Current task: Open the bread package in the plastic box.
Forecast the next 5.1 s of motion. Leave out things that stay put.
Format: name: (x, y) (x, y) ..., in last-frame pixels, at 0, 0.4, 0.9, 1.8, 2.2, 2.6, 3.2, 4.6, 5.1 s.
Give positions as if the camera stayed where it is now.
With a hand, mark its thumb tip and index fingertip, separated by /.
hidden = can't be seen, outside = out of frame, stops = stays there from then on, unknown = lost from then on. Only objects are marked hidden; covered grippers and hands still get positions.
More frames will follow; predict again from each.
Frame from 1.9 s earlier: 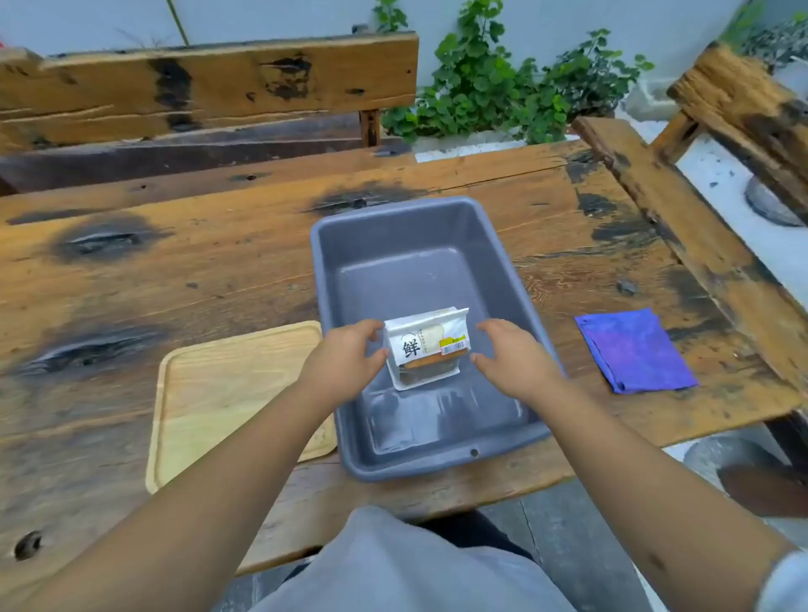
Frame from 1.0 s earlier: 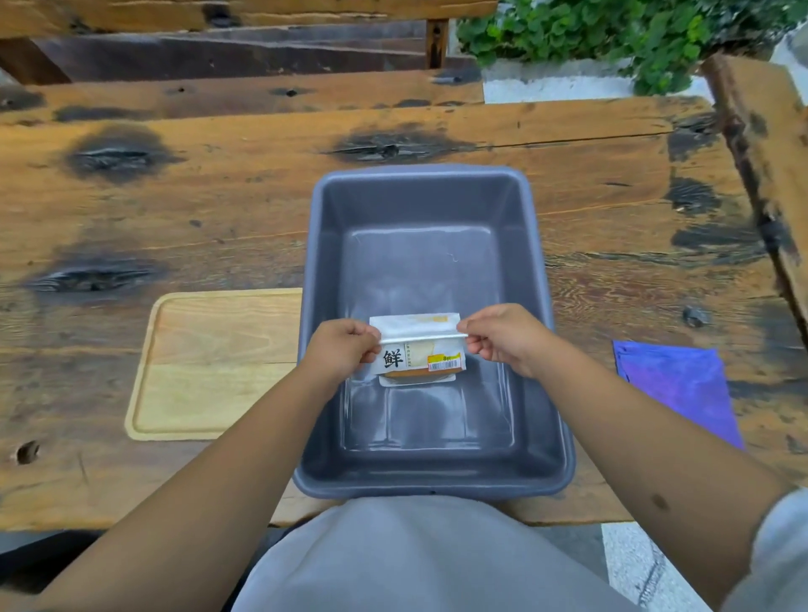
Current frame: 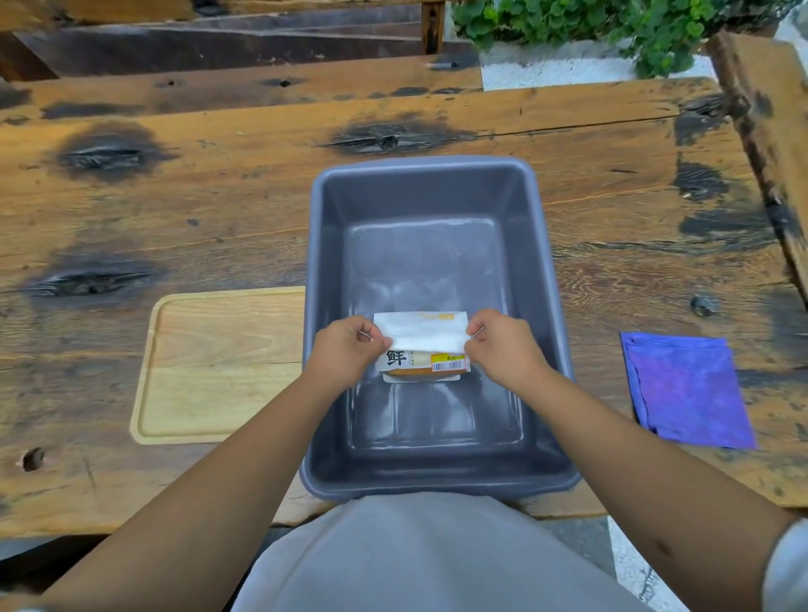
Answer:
left hand: (388, 340)/(380, 344) (367, 336)/(374, 328) (366, 348)/(368, 327) (376, 333)/(367, 329) (377, 318)/(378, 324) (376, 320)/(388, 311) (372, 321)/(399, 304) (390, 309)/(392, 323) (401, 317)/(388, 330)
right hand: (476, 346)/(469, 336) (487, 340)/(487, 327) (482, 341)/(492, 325) (470, 328)/(477, 323) (464, 319)/(469, 325) (462, 316)/(457, 311) (468, 316)/(461, 316) (464, 312)/(465, 319) (453, 337)/(451, 305)

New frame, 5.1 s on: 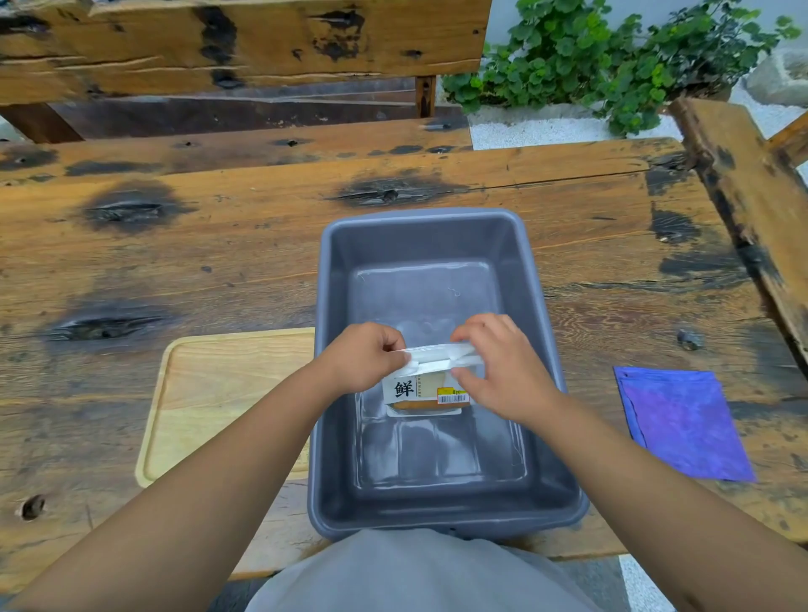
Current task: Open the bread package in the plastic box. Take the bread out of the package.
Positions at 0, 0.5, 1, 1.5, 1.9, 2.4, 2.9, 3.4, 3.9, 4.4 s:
white bread bag: (429, 379) (422, 374) (427, 366) (435, 363) (431, 374) (421, 371) (412, 378) (421, 363) (421, 355) (420, 356)
left hand: (407, 354)/(395, 366) (397, 340)/(390, 357) (385, 323)/(387, 323) (377, 399)/(386, 400) (373, 404)/(395, 398) (350, 416)/(376, 412) (339, 413)/(370, 400) (335, 399)/(365, 387) (336, 409)/(362, 392) (342, 407)/(365, 388)
right hand: (456, 372)/(453, 342) (460, 379)/(461, 384) (467, 406)/(467, 417) (458, 394)/(473, 385) (477, 378)/(473, 385) (441, 377)/(435, 373) (434, 403)/(409, 340) (411, 380)/(412, 362) (406, 347)/(405, 357) (406, 358)/(406, 361)

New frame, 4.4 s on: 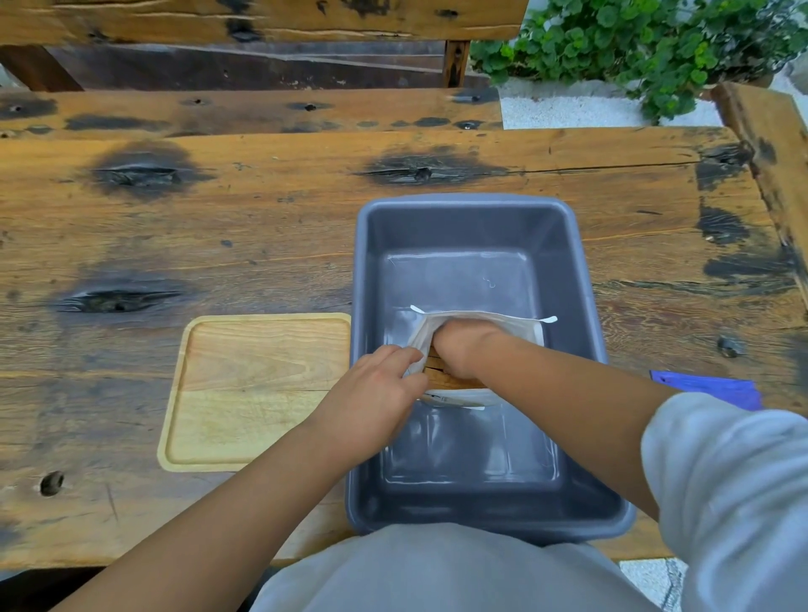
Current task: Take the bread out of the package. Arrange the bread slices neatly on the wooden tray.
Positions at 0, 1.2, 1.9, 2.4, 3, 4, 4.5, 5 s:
white bread bag: (473, 358) (479, 361) (479, 363) (483, 368) (479, 372) (483, 390) stops
bread slice: hidden hidden hidden hidden hidden (535, 374) (520, 382) (413, 416)
left hand: (388, 407)/(413, 390) (407, 410)/(419, 397) (418, 414)/(424, 407) (430, 408)/(441, 383) (434, 411)/(450, 349) (505, 406)/(480, 298) (491, 412)/(480, 339) (402, 445)/(402, 378)
right hand: (449, 356)/(448, 358) (444, 370)/(447, 367) (450, 362)/(447, 346) (451, 361)/(446, 358) (455, 379)/(450, 367) (531, 372)/(524, 301) (506, 316)/(464, 219) (450, 460)/(450, 369)

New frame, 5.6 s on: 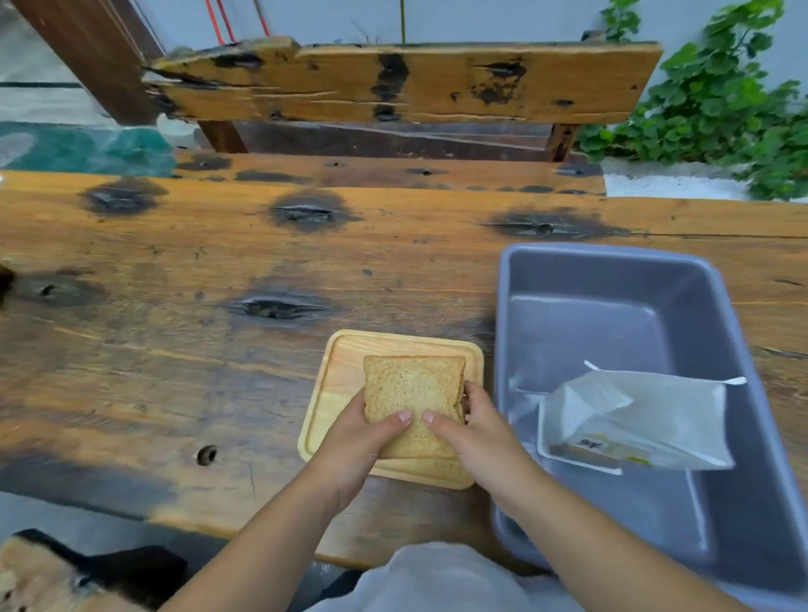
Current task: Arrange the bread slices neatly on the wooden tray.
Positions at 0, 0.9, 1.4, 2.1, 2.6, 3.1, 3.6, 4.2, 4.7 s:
bread slice: (414, 404) (355, 365) (354, 362) (353, 367) (403, 365) (424, 372) (424, 371) (350, 417) (347, 416)
left hand: (414, 416)/(406, 387) (347, 359)/(340, 343) (347, 361)/(342, 344) (342, 365)/(341, 342) (392, 371)/(391, 344) (414, 372)/(400, 349) (414, 371)/(395, 337) (339, 421)/(342, 398) (334, 422)/(335, 405)
right hand: (424, 411)/(439, 378) (350, 362)/(372, 344) (342, 362)/(363, 339) (341, 367)/(368, 351) (399, 369)/(416, 354) (421, 366)/(444, 360) (425, 367)/(451, 362) (353, 424)/(371, 401) (347, 422)/(365, 409)

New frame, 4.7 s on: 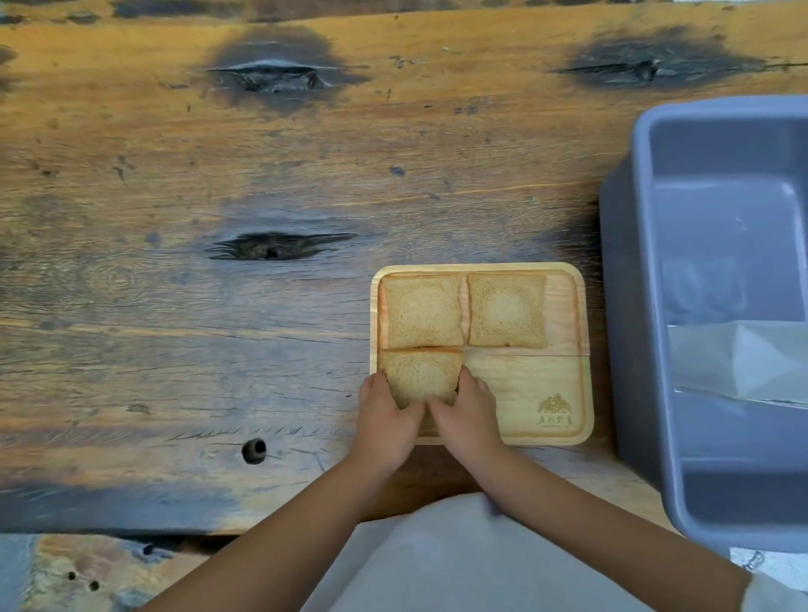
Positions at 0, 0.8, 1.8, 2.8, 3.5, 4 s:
bread slice: (423, 382) (514, 384) stops
left hand: (420, 403)/(408, 376) (515, 407)/(500, 368) (393, 381)/(383, 359) (403, 340)/(389, 317) (423, 309)/(391, 286) (417, 319)/(393, 299)
right hand: (433, 397)/(445, 371) (536, 381)/(537, 380) (441, 375)/(449, 352) (503, 330)/(527, 298) (503, 310)/(548, 274) (514, 321)/(559, 289)

